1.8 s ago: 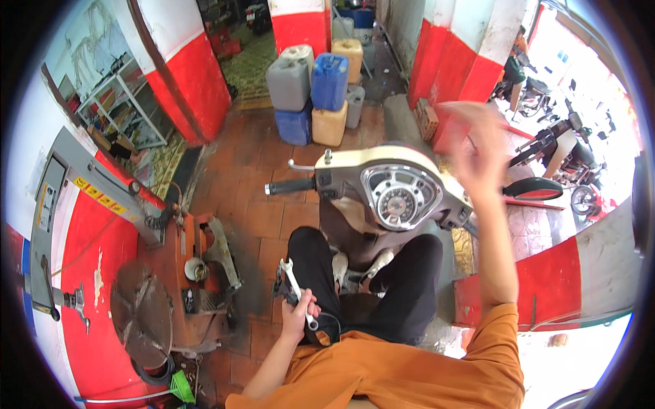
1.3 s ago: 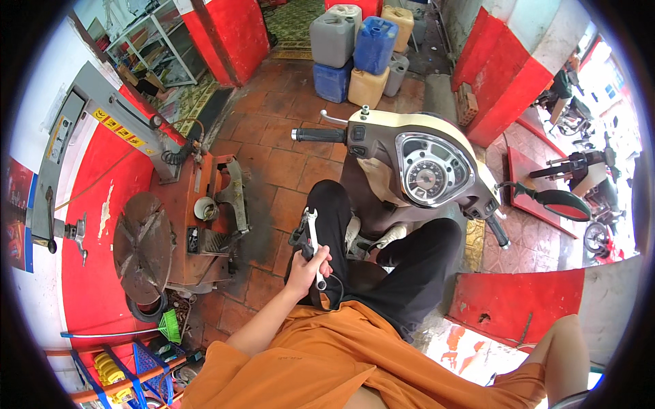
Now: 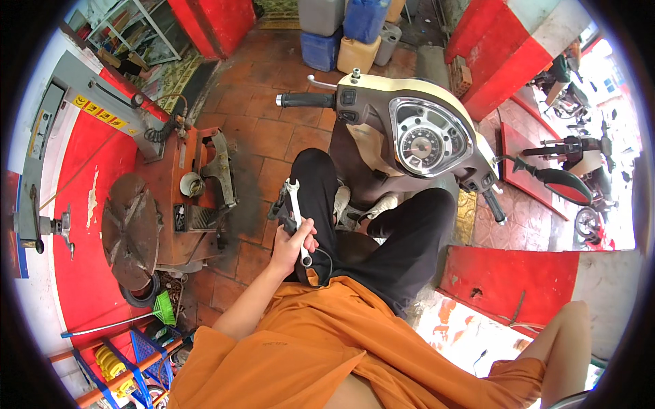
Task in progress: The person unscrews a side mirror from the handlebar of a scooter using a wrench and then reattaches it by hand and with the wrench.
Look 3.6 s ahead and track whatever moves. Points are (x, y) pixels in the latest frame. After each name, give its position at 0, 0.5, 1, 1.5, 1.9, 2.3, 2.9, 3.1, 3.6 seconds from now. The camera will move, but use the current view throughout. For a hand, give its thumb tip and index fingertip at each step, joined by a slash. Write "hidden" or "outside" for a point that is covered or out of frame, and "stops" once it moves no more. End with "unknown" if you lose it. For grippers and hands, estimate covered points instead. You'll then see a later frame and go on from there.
right hand: (518, 261)/(505, 252) (556, 292)/(543, 289) unknown

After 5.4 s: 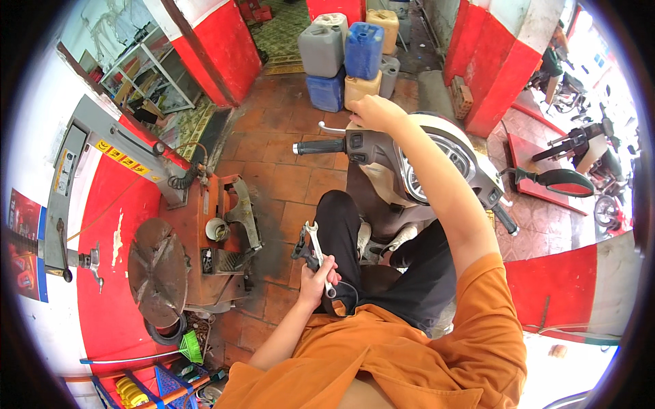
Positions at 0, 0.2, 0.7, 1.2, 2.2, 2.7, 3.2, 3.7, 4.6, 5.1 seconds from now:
silver combination wrench: (320, 259) (320, 259) (326, 258) (362, 261) (361, 261) (360, 263) (357, 260) (357, 255) stops
black side mirror with stem: (311, 262) (311, 262) (315, 259) (354, 265) (355, 266) (353, 269) (350, 271) (352, 268) (360, 266) (356, 264)
small metal mirror adapter bolt: hidden (358, 83) (421, 276) (389, 263) (381, 267) (377, 271) (372, 107) (361, 117) stops
left hand: (332, 257)/(333, 266) (330, 257)/(332, 265) (337, 259)/(338, 268) (376, 274)/(382, 269) (375, 272)/(374, 276) (371, 274)/(370, 282) (371, 276)/(367, 282) (371, 272)/(366, 280) stops
right hand: (353, 118)/(357, 113) (363, 79)/(363, 78) (435, 268)/(423, 272) (388, 264)/(386, 262) (382, 270)/(377, 263) (383, 273)/(380, 262) (378, 109)/(376, 101) (360, 116)/(360, 111) stops

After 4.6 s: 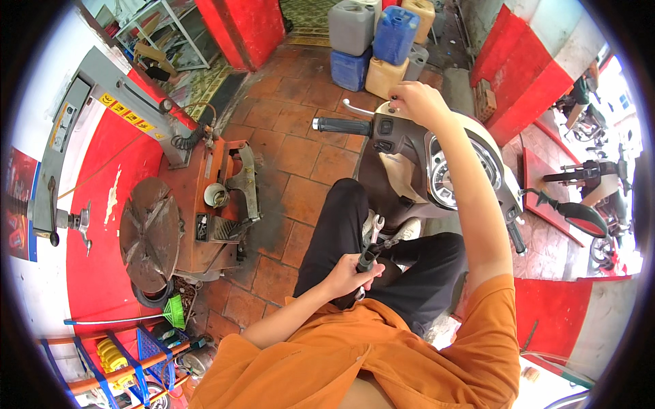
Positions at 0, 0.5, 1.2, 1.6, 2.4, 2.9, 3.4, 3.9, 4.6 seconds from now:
black side mirror with stem: (366, 260) (362, 257) (362, 255) (360, 254) (356, 253) (353, 251) (354, 251) (364, 254) (361, 252)
right hand: (393, 101)/(396, 96) (391, 102)/(393, 99) (385, 103)/(385, 88) (393, 100)/(397, 97) (383, 102)/(402, 101) (388, 99)/(386, 94) (392, 98)/(384, 93) (390, 97)/(388, 93) (384, 95)/(384, 89)

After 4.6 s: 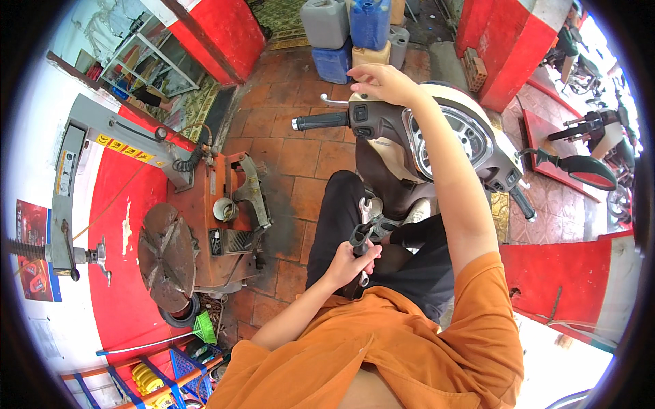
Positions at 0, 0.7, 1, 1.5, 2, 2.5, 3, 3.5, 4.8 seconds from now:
right hand: (355, 83)/(354, 77) (356, 89)/(355, 77) (363, 87)/(360, 84) (358, 88)/(357, 80) (356, 90)/(367, 83) (361, 87)/(364, 82) (363, 86)/(360, 83) (360, 88)/(358, 82) (360, 79)/(359, 73)

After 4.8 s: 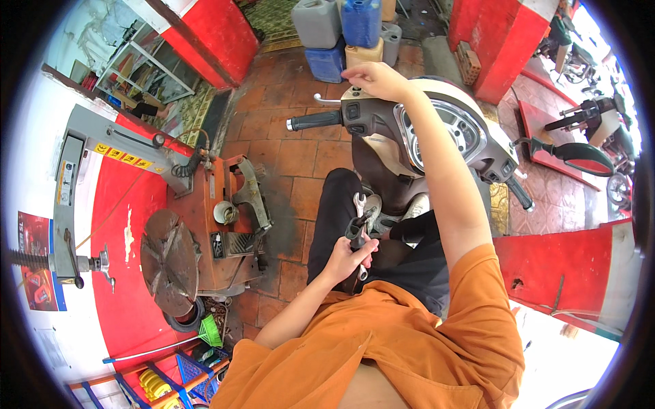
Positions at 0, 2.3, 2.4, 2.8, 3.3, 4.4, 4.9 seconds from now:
right hand: (349, 78)/(349, 72) (351, 84)/(352, 82) (348, 85)/(354, 81) (346, 84)/(350, 79) (347, 85)/(355, 78) (349, 86)/(356, 83) (353, 90)/(350, 86)

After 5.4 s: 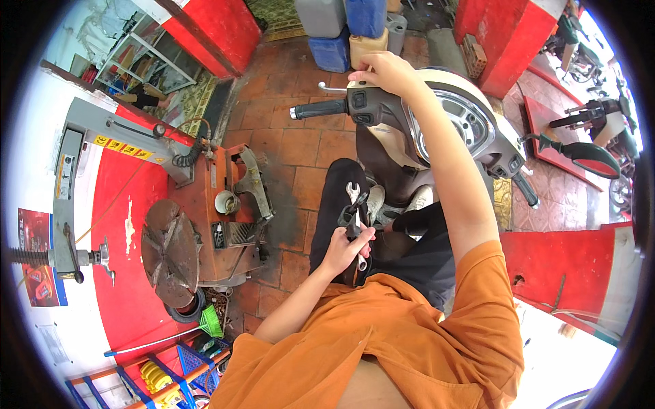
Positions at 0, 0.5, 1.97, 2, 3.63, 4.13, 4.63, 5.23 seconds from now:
silver combination wrench: (357, 225) (358, 224) (357, 223) (357, 223) (357, 223) (358, 224) (358, 226) (392, 246)
black side mirror with stem: (350, 224) (351, 223) (350, 222) (350, 222) (350, 222) (350, 223) (350, 225) (391, 237)
left hand: (373, 230)/(370, 238) (373, 229)/(371, 238) (373, 229)/(371, 238) (373, 229)/(371, 237) (372, 229)/(370, 238) (373, 230)/(370, 238) (372, 231)/(370, 239) (403, 255)/(403, 249)
right hand: (358, 75)/(360, 68) (362, 77)/(361, 73) (358, 76)/(359, 67) (359, 75)/(359, 67) (363, 75)/(360, 72) (361, 76)/(363, 71) (389, 67)/(384, 57) (401, 230)/(385, 230)

